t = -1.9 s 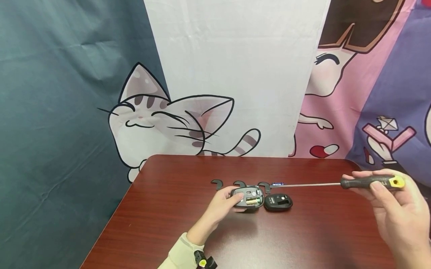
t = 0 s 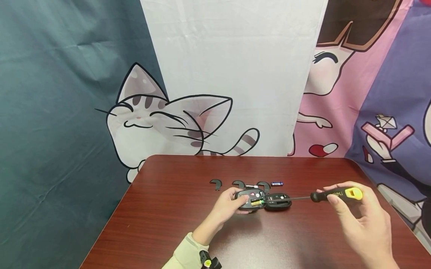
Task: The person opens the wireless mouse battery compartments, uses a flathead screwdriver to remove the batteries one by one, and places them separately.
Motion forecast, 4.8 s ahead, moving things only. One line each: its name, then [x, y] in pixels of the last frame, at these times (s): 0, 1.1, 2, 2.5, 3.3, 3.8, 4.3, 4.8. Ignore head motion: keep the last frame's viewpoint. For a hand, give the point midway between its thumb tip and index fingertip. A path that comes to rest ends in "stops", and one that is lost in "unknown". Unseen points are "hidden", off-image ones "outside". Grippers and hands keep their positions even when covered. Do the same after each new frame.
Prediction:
right hand: [333, 192] [327, 193] [330, 195] [326, 194] [338, 190] [348, 191] [339, 193] [328, 196]

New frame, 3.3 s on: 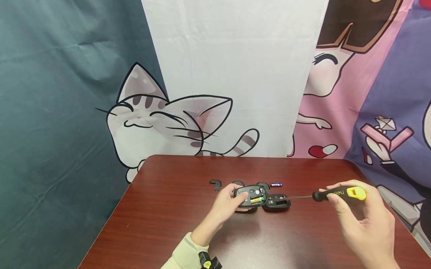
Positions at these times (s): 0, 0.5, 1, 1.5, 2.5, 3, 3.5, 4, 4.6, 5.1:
black and yellow screwdriver: [315, 196] [319, 197] [314, 199] [307, 200] [324, 191] [322, 194] [314, 198] [310, 199] [323, 192] [321, 194]
right hand: [337, 191] [347, 191] [338, 194] [327, 197] [349, 184] [344, 189] [335, 196] [329, 197] [348, 188] [345, 190]

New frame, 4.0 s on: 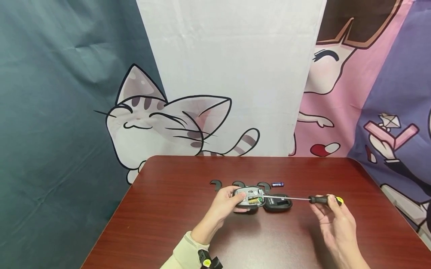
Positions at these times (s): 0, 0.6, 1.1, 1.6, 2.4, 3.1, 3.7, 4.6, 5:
black and yellow screwdriver: [310, 200] [324, 193] [322, 195] [316, 196] [319, 188] [317, 187] [316, 191] [311, 199] [311, 200]
wireless mouse with gray underside: [249, 197] [247, 197] [246, 197] [251, 198] [246, 201] [244, 202] [242, 203] stops
yellow and green battery: [255, 200] [253, 200] [252, 200] [256, 201] [251, 203] [249, 205] [247, 205] stops
left hand: [246, 193] [244, 192] [243, 193] [248, 195] [243, 197] [240, 198] [238, 199] stops
right hand: [330, 198] [350, 188] [347, 190] [339, 194] [344, 190] [330, 191] [325, 195] [317, 205] [315, 206]

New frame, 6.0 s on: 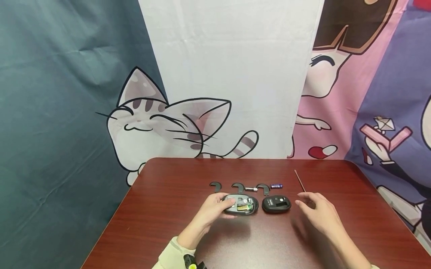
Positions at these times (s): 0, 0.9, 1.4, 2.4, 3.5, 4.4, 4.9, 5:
wireless mouse with gray underside: [238, 205] [237, 205] [236, 205] [235, 206] [230, 210] [211, 207] [207, 204] [207, 204]
yellow and green battery: [244, 207] [243, 208] [241, 208] [242, 209] [236, 213] [230, 199] [227, 190] [227, 189]
left hand: [236, 200] [234, 201] [233, 201] [232, 202] [228, 206] [207, 203] [203, 201] [203, 200]
right hand: [298, 200] [277, 201] [269, 203] [250, 210] [242, 215] [236, 202] [233, 192] [232, 191]

